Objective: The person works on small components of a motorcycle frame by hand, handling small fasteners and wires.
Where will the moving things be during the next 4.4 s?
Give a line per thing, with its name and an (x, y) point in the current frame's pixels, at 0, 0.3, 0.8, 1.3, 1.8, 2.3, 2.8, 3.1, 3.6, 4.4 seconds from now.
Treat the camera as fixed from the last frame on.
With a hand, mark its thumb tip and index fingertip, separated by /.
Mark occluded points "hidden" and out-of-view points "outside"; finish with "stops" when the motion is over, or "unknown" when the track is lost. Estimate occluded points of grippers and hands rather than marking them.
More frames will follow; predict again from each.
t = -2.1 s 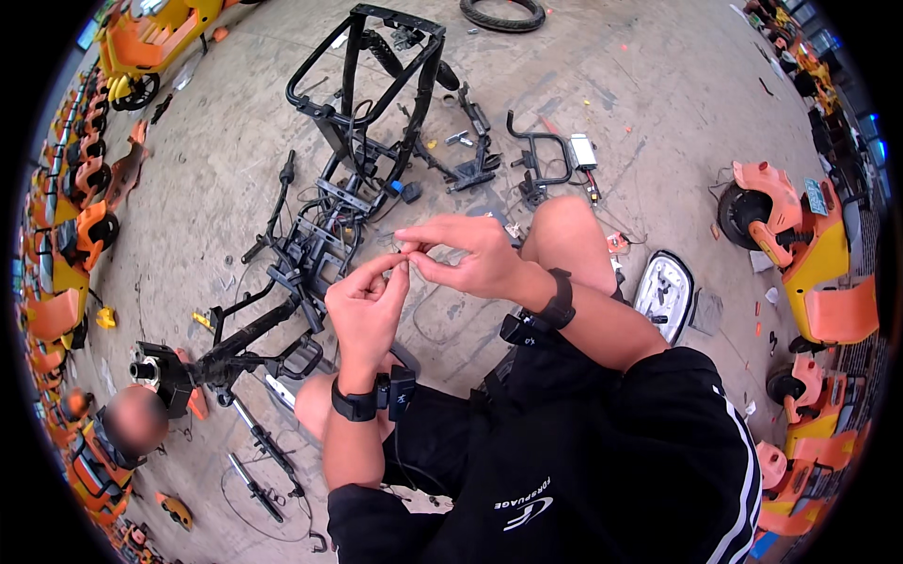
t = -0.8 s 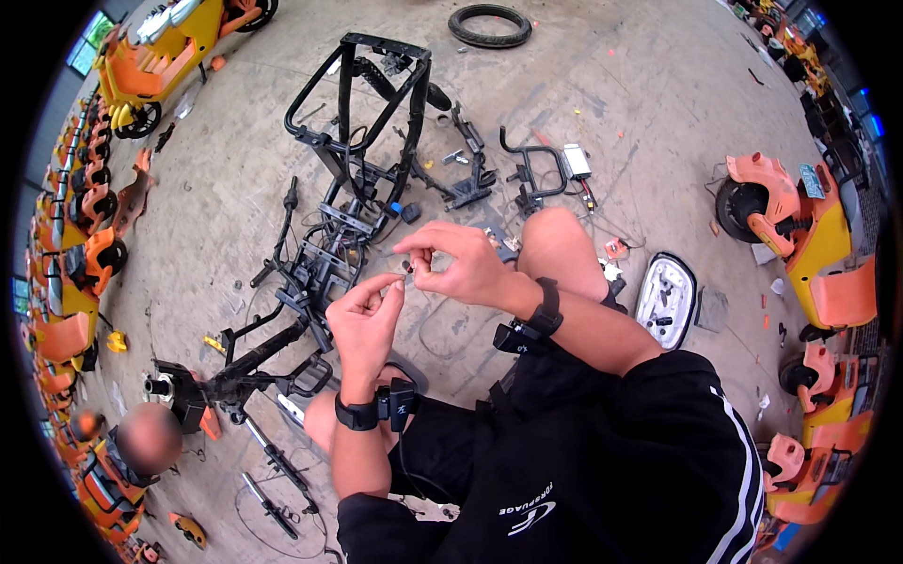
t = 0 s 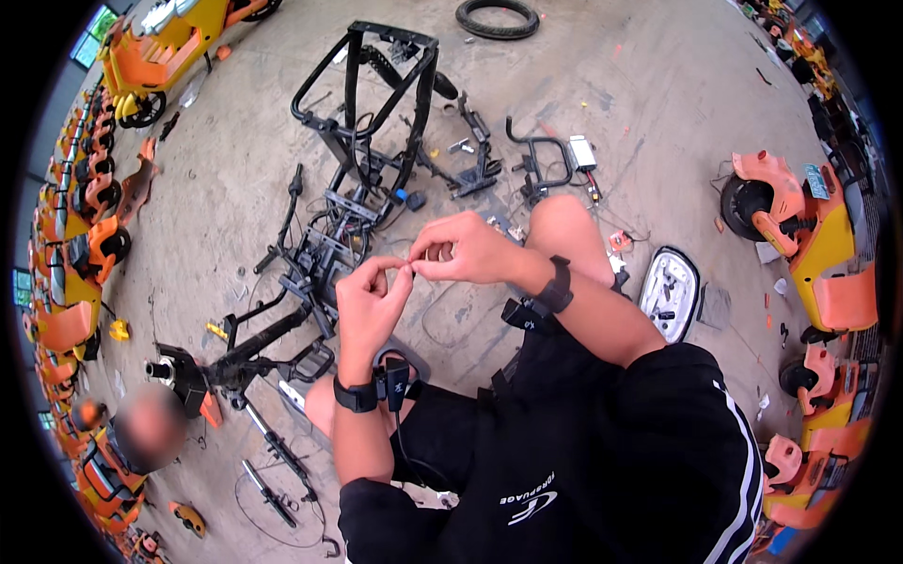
thin steel cable: (422, 305) (423, 304) (435, 305) (442, 308) (429, 301) (422, 294) (420, 295) (414, 301) (417, 306) (442, 309)
small black cable sleeve: (411, 265) (416, 270) hidden hidden hidden (427, 252) (433, 253) (418, 251) hidden hidden
right hand: (421, 269)/(415, 261) (421, 269)/(416, 262) (408, 275)/(417, 272) (425, 278)/(426, 269) (425, 258)/(431, 250) (433, 244)/(438, 238) (431, 236)/(432, 234) (423, 243)/(420, 243) (420, 238)/(410, 235) (408, 265)/(407, 259)

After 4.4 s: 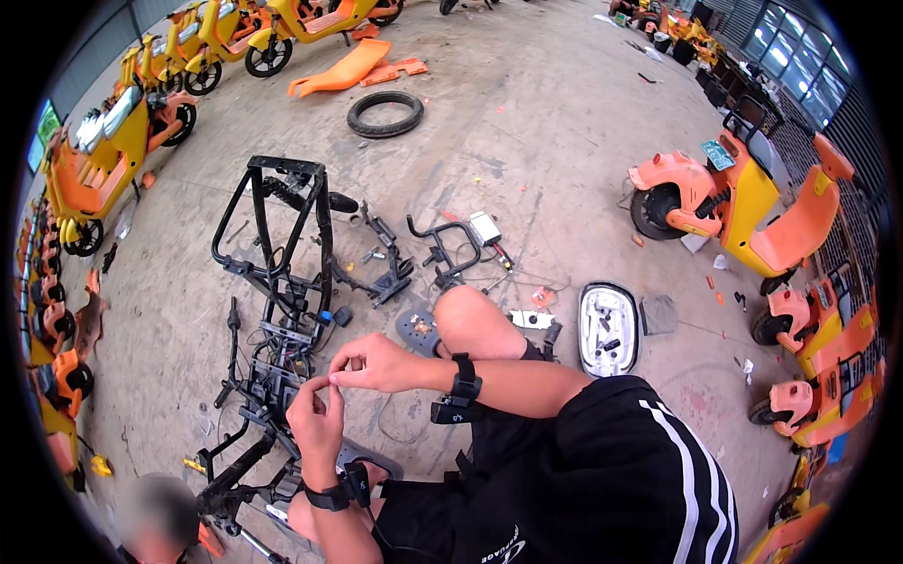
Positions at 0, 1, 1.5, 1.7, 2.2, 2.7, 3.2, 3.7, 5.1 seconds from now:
thin steel cable: (378, 412) (356, 412) (355, 414) (357, 412) (369, 412) (382, 407) stops
right hand: (337, 381)/(337, 375) (341, 372)/(345, 376) (339, 349)/(335, 359) (339, 354)/(335, 361) (334, 366)/(327, 366) (332, 356)/(327, 350) (344, 378)/(341, 370) (356, 380)/(354, 377) (357, 363)/(351, 346)

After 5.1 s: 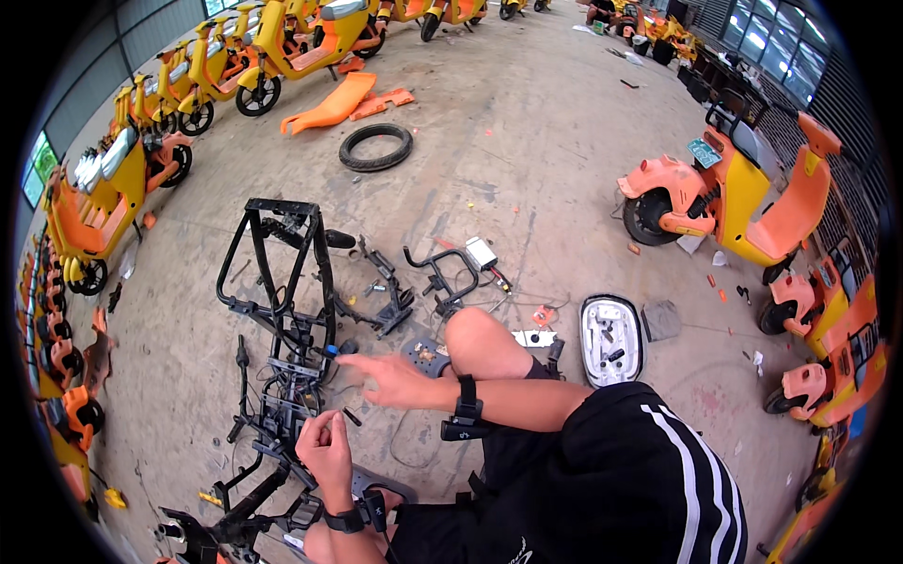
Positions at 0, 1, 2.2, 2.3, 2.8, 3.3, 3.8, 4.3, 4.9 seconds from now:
thin steel cable: (391, 434) (370, 443) (439, 250) (479, 244) (517, 267) (507, 234) (446, 206) (353, 342) (353, 369)
left hand: (336, 416)/(334, 416) (355, 417)/(344, 404) (222, 449)/(214, 442) (224, 446)/(216, 439) (216, 466)/(210, 459) (213, 476)/(209, 471) (265, 442)/(258, 436) (283, 448)/(278, 437) (260, 459)/(252, 444)
right hand: (362, 394)/(355, 378) (359, 407)/(352, 404) (509, 179)/(497, 182) (523, 186)/(510, 187) (577, 214)/(561, 216) (580, 160)/(570, 162) (538, 142)/(521, 138) (426, 282)/(399, 275) (391, 288)/(376, 279)

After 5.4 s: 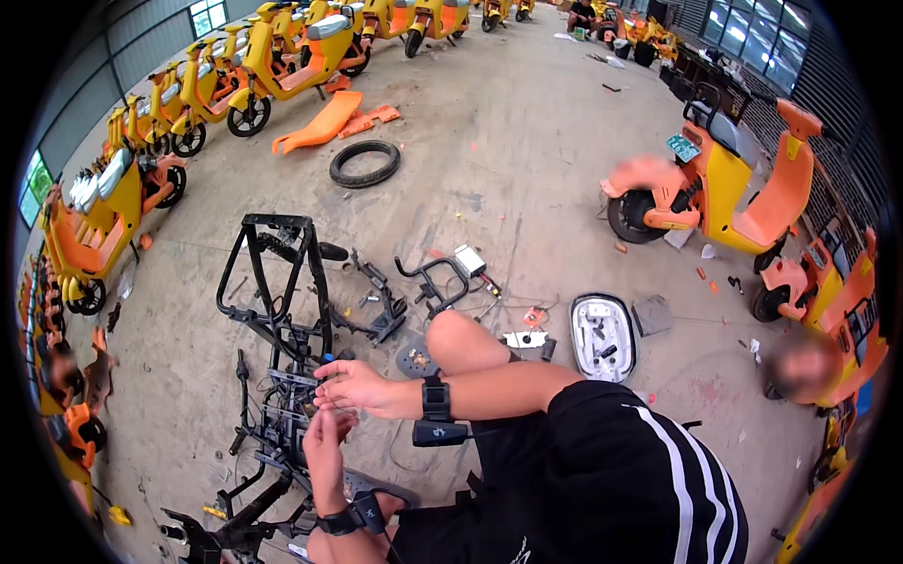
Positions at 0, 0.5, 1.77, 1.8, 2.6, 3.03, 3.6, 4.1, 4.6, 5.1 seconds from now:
thin steel cable: (353, 427) (353, 434) (352, 434) (355, 433) (362, 444) (360, 446) stops
left hand: (325, 410)/(342, 406) (324, 412)/(333, 410) (336, 416)/(339, 408) (336, 415)/(340, 408) (335, 417)/(340, 411) (331, 422)/(328, 417) (328, 420)/(333, 415) (321, 421)/(325, 417) (329, 422)/(329, 417) (338, 425)/(335, 417)
right hand: (324, 389)/(317, 377) (322, 406)/(315, 395) (335, 391)/(329, 382) (335, 391)/(330, 383) (335, 391)/(329, 382) (342, 397)/(329, 384) (339, 410)/(335, 406) (336, 414)/(329, 408) (337, 418)/(334, 410) (343, 417)/(340, 412)

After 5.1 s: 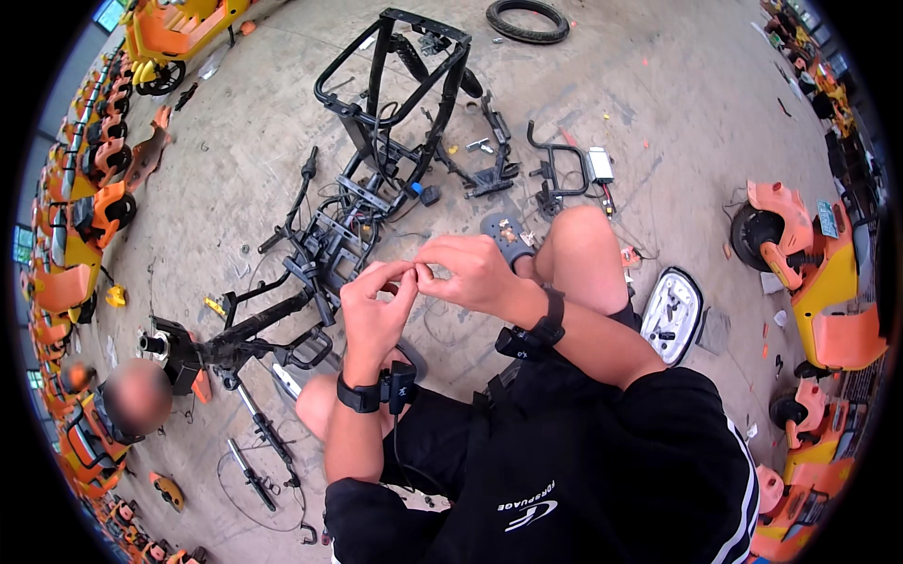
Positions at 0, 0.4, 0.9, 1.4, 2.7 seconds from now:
thin steel cable: (426, 317) (428, 315) (449, 312) (446, 319) hidden
left hand: (412, 274)/(412, 263) (409, 272)/(410, 263) (408, 273)/(406, 267) (415, 281)/(412, 277) (425, 292)/(426, 283)
right hand: (423, 267)/(424, 261) (427, 264)/(427, 255) (421, 272)/(423, 264) (426, 286)/(434, 273) (436, 292)/(437, 282)

